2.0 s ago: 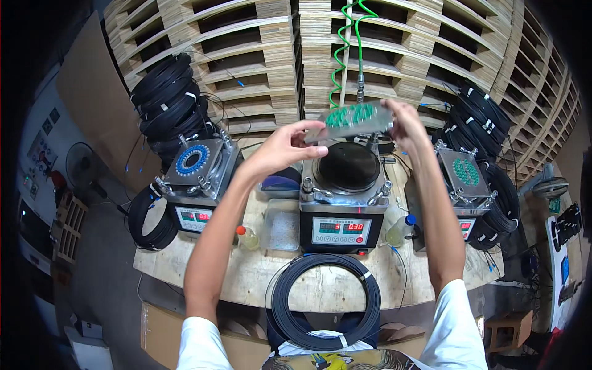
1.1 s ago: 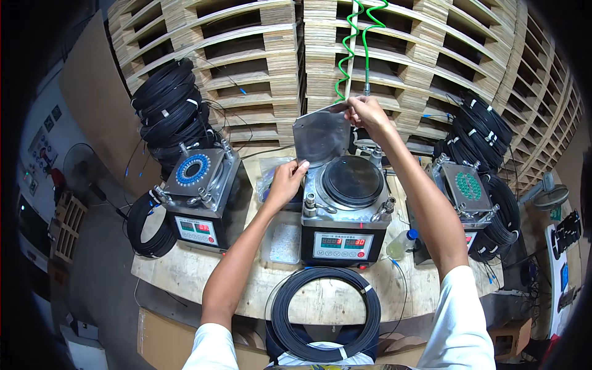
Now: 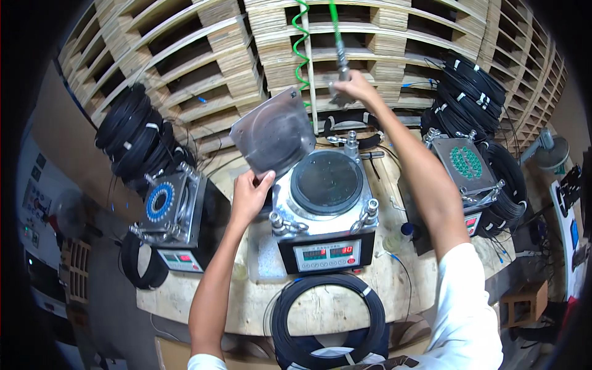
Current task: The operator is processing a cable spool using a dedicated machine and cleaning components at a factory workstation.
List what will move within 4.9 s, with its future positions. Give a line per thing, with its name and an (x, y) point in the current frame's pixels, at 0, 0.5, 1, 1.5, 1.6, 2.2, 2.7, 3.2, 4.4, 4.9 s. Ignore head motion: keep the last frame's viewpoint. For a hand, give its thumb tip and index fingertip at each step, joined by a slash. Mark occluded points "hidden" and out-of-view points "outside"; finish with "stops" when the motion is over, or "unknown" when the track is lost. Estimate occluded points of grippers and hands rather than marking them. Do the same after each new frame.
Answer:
square metal polishing fixture with green connectors: (274, 135) (282, 130) (281, 129) (285, 130) (282, 131) (280, 130) (273, 133) stops
metal spray gun with green hose: (342, 89) (351, 304) (419, 288) (266, 267) (281, 274) (464, 252) (477, 274) (477, 266) (419, 197) (421, 184)
round black polishing pad: (327, 180) (327, 180) (327, 180) (327, 180) (327, 180) (327, 180) (339, 177) (338, 175) (309, 145) (307, 144)
left hand: (272, 173)/(266, 178) (283, 168)/(275, 173) (281, 168)/(275, 167) (285, 168)/(280, 166) (282, 168)/(278, 166) (279, 169)/(267, 157) (336, 202)/(332, 181) (330, 203)/(349, 197) (296, 165)/(292, 150) (286, 150)/(286, 137)
right hand: (332, 85)/(339, 87) (361, 192)/(355, 168) (403, 202)/(396, 175) (329, 111)/(318, 83) (334, 122)/(322, 93) (426, 185)/(415, 154) (447, 223)/(437, 195) (447, 225)/(439, 201) (388, 170)/(378, 152) (392, 146)/(380, 123)

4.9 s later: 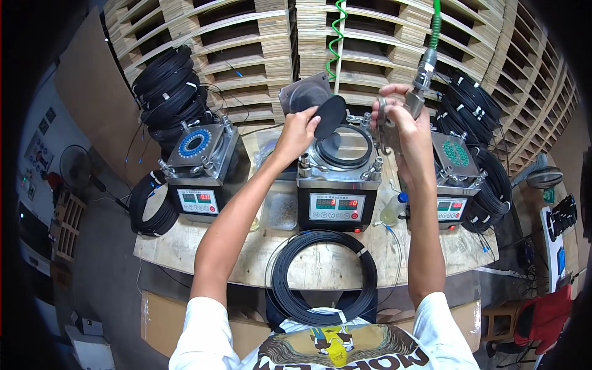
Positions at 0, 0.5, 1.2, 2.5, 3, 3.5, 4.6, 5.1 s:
metal spray gun with green hose: (407, 109) (435, 139) (404, 111) (354, 83) stops
round black polishing pad: (329, 117) (346, 146) stops
clear plastic bottle with blue cap: (394, 209) (394, 209) (394, 209) (398, 208) (405, 158) (361, 141) (345, 121) (342, 135)
left hand: (315, 115)/(315, 107) (340, 144)/(351, 135) (330, 155)/(339, 150) (298, 127)/(293, 129) (300, 131)/(290, 134) stops
right hand: (393, 104)/(388, 91) (420, 137)/(415, 124) (391, 109)/(387, 100) (398, 207)/(412, 195) (396, 173)/(409, 155) (382, 150)/(362, 128) (357, 125)/(343, 112) (357, 140)/(341, 126)

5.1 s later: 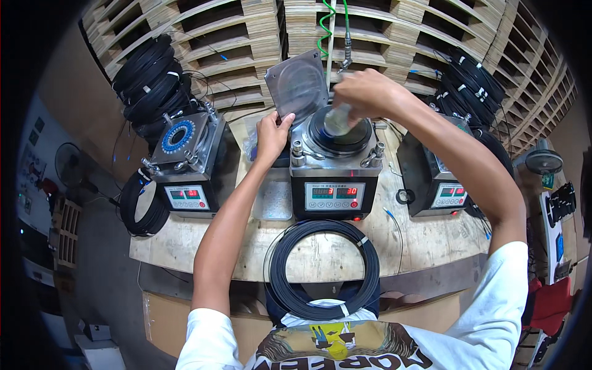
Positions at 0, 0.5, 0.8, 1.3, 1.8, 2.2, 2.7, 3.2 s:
square metal polishing fixture with green connectors: (297, 86) (298, 86) (296, 87) (288, 83) (297, 85) (299, 86) (308, 93) (340, 95)
clear plastic bottle with blue cap: (339, 119) (370, 121) (349, 111) (407, 160) (396, 186) stops
left hand: (293, 115)/(285, 119) (293, 115)/(284, 122) (291, 116)/(283, 122) (283, 113)/(278, 117) (292, 114)/(288, 117) (293, 116)/(289, 118) (297, 123)/(289, 122) (307, 104)/(293, 91)
right hand: (355, 124)/(337, 109) (389, 127)/(373, 108) (361, 122)/(351, 98) (394, 170)/(407, 146) (386, 190)/(401, 173) (397, 119)/(393, 111) (291, 60)/(309, 69) (372, 93)/(372, 82)

